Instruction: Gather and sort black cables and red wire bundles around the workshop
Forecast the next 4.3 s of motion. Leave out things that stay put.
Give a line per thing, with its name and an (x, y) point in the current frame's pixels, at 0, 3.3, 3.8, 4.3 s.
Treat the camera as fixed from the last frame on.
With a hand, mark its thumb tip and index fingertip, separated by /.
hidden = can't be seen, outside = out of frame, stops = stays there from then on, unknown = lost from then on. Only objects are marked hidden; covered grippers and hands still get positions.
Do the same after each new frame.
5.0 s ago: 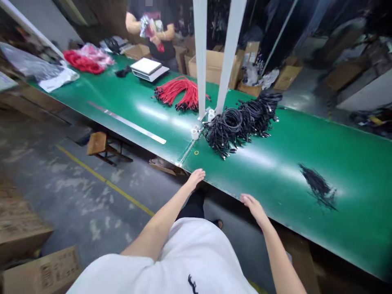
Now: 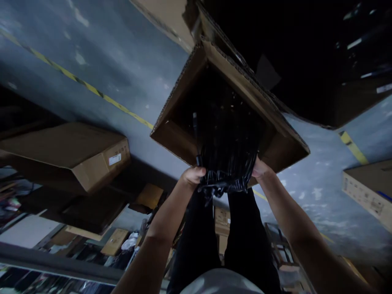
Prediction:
left hand: (209, 162)/(220, 165) outside/(156, 292) outside/(163, 286) outside/(154, 287)
right hand: (248, 152)/(235, 161) outside unknown

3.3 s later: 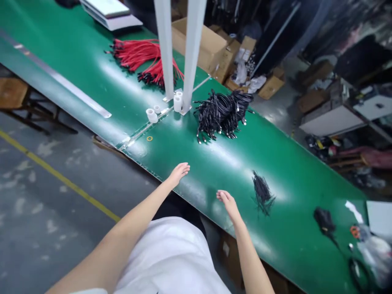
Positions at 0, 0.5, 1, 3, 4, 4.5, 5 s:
bundle of black cables: (219, 116) (220, 117) (221, 117) outside outside outside outside
left hand: (188, 162)/(189, 162) (192, 118)/(195, 122) (201, 112)/(207, 121) outside unknown

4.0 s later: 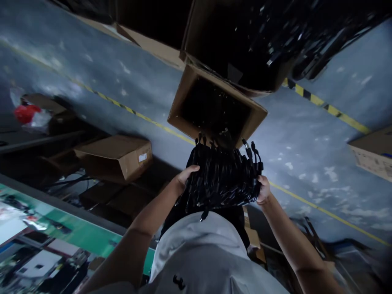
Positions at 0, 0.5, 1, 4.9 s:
bundle of black cables: (224, 176) (216, 160) (216, 149) hidden
right hand: (253, 178)/(249, 182) (239, 161)/(235, 164) (238, 149)/(235, 148) unknown

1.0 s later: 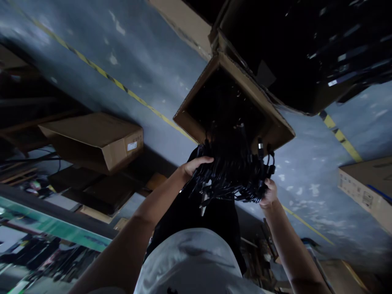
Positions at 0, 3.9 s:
left hand: (212, 159)/(212, 168) (123, 242)/(122, 242)

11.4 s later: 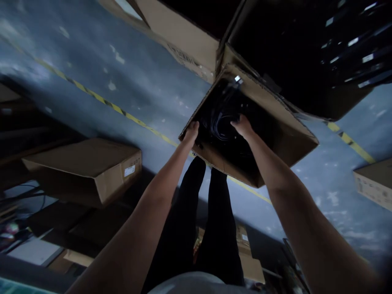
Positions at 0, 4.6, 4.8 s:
right hand: (232, 122)/(236, 115) outside unknown

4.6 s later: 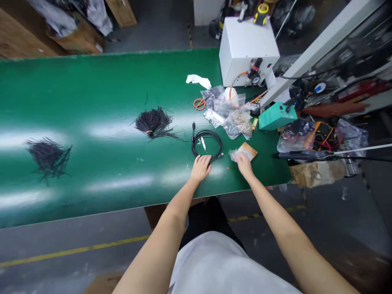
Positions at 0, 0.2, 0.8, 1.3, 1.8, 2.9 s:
coiled black cable: (206, 145) (206, 145) (206, 145) (206, 145) (206, 145) (215, 117)
small clear plastic bag: (235, 155) (233, 165) (226, 197) (230, 160) (232, 176) hidden
left hand: (211, 166)/(211, 156) (210, 165)/(210, 157) (210, 166)/(210, 157) (210, 166)/(211, 157) (212, 165)/(212, 157) (206, 129)/(205, 126)

